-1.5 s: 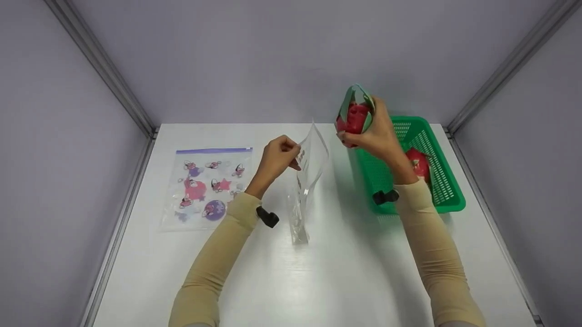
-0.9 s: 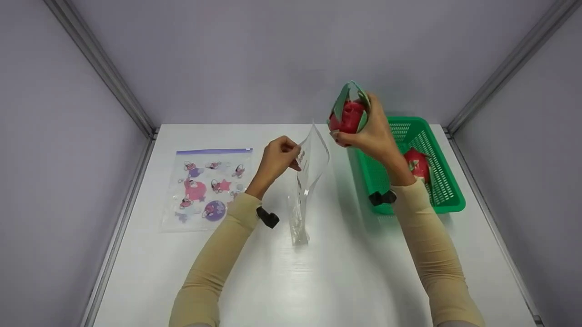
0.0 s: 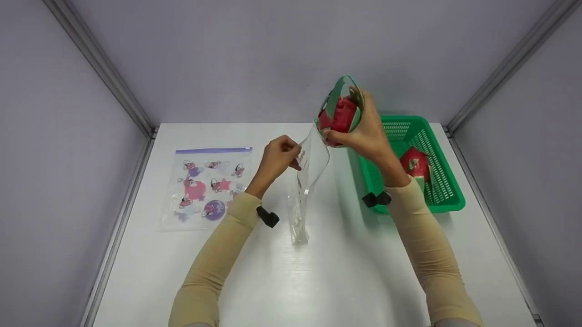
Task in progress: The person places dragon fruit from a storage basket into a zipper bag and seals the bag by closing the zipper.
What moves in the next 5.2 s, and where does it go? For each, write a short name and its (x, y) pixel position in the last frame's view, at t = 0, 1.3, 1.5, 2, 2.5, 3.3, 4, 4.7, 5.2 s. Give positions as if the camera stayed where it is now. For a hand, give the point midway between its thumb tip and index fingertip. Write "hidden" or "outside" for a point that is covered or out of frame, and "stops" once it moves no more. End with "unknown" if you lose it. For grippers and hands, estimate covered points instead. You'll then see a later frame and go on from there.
red dragon fruit with green leaves: (339, 114) (325, 142) (323, 148) (318, 159) (318, 165) (318, 174) (315, 180) stops
clear zipper bag with pink seal and red lettering: (306, 182) (300, 188) (297, 188) (291, 188) (289, 187) (289, 191) (290, 201) stops
left hand: (301, 147) (301, 148) (301, 149) (301, 149) (301, 152) (305, 157) (306, 165) stops
right hand: (337, 110) (324, 136) (322, 142) (317, 152) (317, 160) (317, 167) (316, 175) (314, 178) (320, 177)

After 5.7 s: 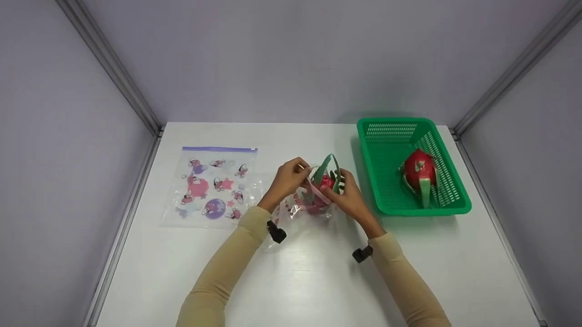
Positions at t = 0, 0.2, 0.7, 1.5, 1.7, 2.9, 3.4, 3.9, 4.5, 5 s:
red dragon fruit with green leaves: (321, 189) (321, 190) (320, 191) (319, 192) (318, 192) (318, 191) (318, 192) (317, 193) (314, 196) (308, 199)
clear zipper bag with pink seal and red lettering: (295, 205) (295, 206) (296, 205) (295, 207) (296, 209) (295, 213) (294, 216) (296, 219) (300, 222) (303, 216)
left hand: (312, 169) (312, 170) (312, 169) (311, 168) (311, 169) (313, 161) (311, 166) (307, 165) (306, 164) (297, 159)
right hand: (329, 177) (331, 179) (333, 181) (330, 200) (329, 202) (331, 207) (333, 206) (336, 204) (340, 197) (337, 188)

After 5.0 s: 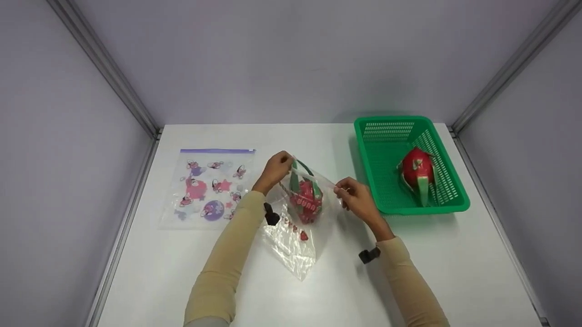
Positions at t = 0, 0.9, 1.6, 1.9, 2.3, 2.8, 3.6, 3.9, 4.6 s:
red dragon fruit with green leaves: (306, 199) (306, 200) (306, 199) (305, 199) (304, 199) (304, 181) (305, 186) stops
clear zipper bag with pink seal and red lettering: (302, 216) (304, 206) (305, 193) (306, 187) (306, 182) (306, 171) stops
left hand: (294, 159) (287, 154) (278, 149) (272, 145) (267, 142) (263, 141) (260, 147) (259, 147) (265, 135)
right hand: (335, 188) (339, 176) (344, 169) (349, 162) (350, 157) (352, 152) stops

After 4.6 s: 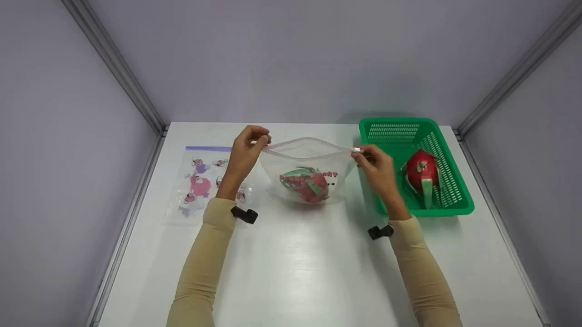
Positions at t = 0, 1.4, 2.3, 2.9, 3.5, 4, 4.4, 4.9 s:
left hand: (270, 134) (358, 147) (360, 148) (359, 146) (357, 145) (356, 146) stops

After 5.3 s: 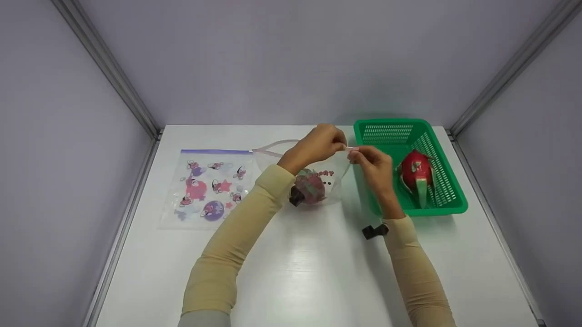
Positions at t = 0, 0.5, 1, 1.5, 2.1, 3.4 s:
left hand: (347, 145) (345, 146) (343, 145) (340, 145) (336, 144) (325, 143)

